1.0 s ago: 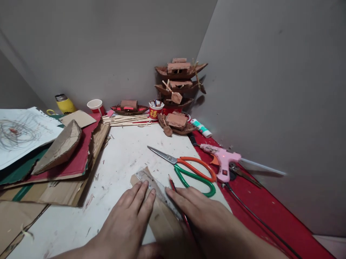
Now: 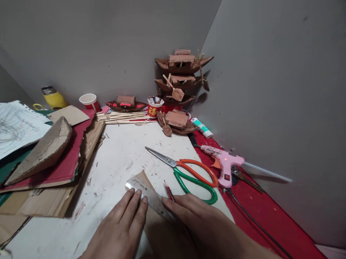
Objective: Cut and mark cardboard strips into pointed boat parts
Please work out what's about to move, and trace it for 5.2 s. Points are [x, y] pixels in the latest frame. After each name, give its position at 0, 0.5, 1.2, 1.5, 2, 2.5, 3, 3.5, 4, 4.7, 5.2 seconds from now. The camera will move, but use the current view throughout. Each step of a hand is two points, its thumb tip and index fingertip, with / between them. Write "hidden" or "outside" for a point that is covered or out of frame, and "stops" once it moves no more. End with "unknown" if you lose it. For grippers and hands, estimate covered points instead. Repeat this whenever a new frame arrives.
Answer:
red pencil: [171, 196] [170, 196] [169, 197] [169, 195] [170, 196] [174, 204] [170, 183] [163, 175] [162, 175] [170, 180] [171, 181]
left hand: [147, 250]/[148, 200] [147, 252]/[149, 199] [145, 252]/[149, 201] [142, 251]/[148, 201] [144, 251]/[149, 200] [144, 255]/[148, 201] [144, 257]/[148, 199] outside/[148, 201] [143, 258]/[148, 201] outside/[149, 202] [141, 257]/[149, 202]
right hand: [178, 227]/[159, 202] [181, 228]/[161, 204] [178, 226]/[159, 205] [176, 228]/[159, 205] [177, 226]/[160, 205] [177, 219]/[158, 204] [148, 179]/[140, 185] [142, 176]/[140, 180] [142, 177]/[140, 183] [154, 185]/[158, 196] [156, 186]/[160, 196]

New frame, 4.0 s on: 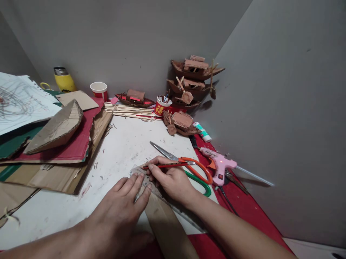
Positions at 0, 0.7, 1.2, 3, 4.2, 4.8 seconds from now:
clear plastic ruler: [154, 189] [155, 189] [155, 189] [137, 199] [130, 204] [133, 207]
red pencil: [169, 165] [176, 170] [176, 172] hidden [175, 212] [168, 208]
left hand: [143, 236]/[150, 188] [143, 237]/[152, 189] [141, 235]/[151, 189] [139, 180]/[135, 193] [135, 184]/[127, 159] [133, 183]/[133, 160]
right hand: [150, 165]/[147, 171] [161, 173]/[165, 183] [162, 175]/[165, 183] unknown

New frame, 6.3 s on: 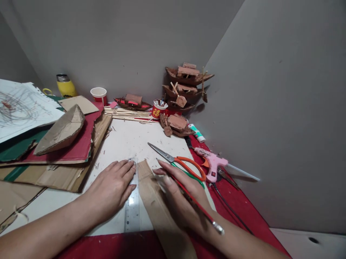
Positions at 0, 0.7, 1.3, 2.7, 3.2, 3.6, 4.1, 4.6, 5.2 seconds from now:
brown cardboard strip with green back: [160, 214] [160, 214] [160, 214] [160, 214] [160, 214] [160, 214] [160, 214] [160, 214] [164, 203]
clear plastic ruler: [132, 205] [132, 206] [132, 208] [131, 206] [131, 207] [126, 206] [121, 217] [98, 234] outside
red pencil: [189, 196] [164, 165] [164, 166] [163, 167] [162, 169] [175, 168] [155, 170] [153, 177] [178, 166]
left hand: [133, 184]/[137, 168] [134, 185]/[137, 168] [134, 184]/[137, 168] [134, 185]/[137, 169] [134, 185]/[137, 169] [126, 176]/[129, 167] [132, 186]/[131, 166] [125, 183]/[129, 170] [157, 213]/[157, 213]
right hand: [164, 179]/[156, 163] [148, 160]/[146, 164] [146, 162]/[144, 167] [145, 163]/[144, 168] [145, 173]/[148, 179] [157, 157]/[151, 158] [144, 165]/[144, 156] [141, 169]/[139, 166] [166, 149]/[165, 141]

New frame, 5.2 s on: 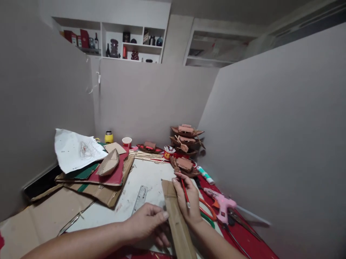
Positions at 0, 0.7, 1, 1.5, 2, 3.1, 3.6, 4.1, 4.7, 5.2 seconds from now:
brown cardboard strip with green back: [178, 224] [161, 215] [159, 215] [156, 205] [145, 198] [145, 201] [137, 196] [158, 203] [157, 212] [157, 210]
red pencil: [185, 191] [182, 195] [181, 200] [183, 206] [180, 206] [178, 198] [159, 201] hidden hidden hidden
left hand: [171, 213]/[172, 226] [157, 194]/[160, 196] [160, 202]/[164, 199] [153, 194]/[157, 204] [152, 195]/[158, 198] [142, 180]/[159, 195] [144, 180]/[145, 190] [165, 208]/[161, 200] [158, 193]/[161, 203] [160, 177]/[161, 187]
right hand: [176, 178]/[176, 174] [162, 189]/[161, 192] [162, 192]/[161, 196] [160, 195]/[157, 193] [165, 191]/[162, 187] [163, 189]/[161, 191] [168, 200]/[159, 185] [160, 193]/[156, 202] [160, 204]/[154, 214] [167, 197]/[165, 212]

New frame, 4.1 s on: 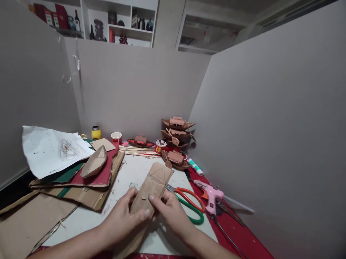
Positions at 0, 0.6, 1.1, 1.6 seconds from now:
brown cardboard strip with green back: [145, 205] [143, 217] [143, 214] [143, 190]
left hand: [152, 212]/[148, 200] [144, 196]/[148, 204] [146, 178]/[148, 187] [145, 154]/[150, 153]
right hand: [147, 195]/[144, 203] [146, 208]/[141, 217] [154, 199]/[153, 213] [193, 206]/[183, 199]

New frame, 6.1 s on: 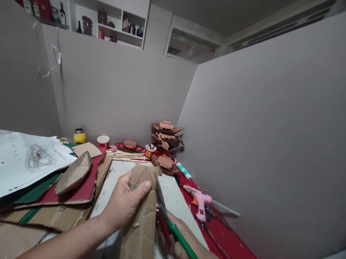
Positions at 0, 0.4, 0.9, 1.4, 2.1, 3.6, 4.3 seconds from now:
brown cardboard strip with green back: [141, 219] [141, 219] [140, 220] [140, 219] [143, 223] [175, 243] [153, 175]
scissors with orange and green handles: hidden [163, 208] [163, 206] [162, 206] [164, 207] [191, 185] [195, 191]
left hand: [154, 180]/[154, 171] [153, 180]/[154, 171] [153, 179]/[154, 171] [149, 174]/[152, 170] [153, 181]/[155, 185] [187, 252]/[187, 249] [167, 201]/[172, 204]

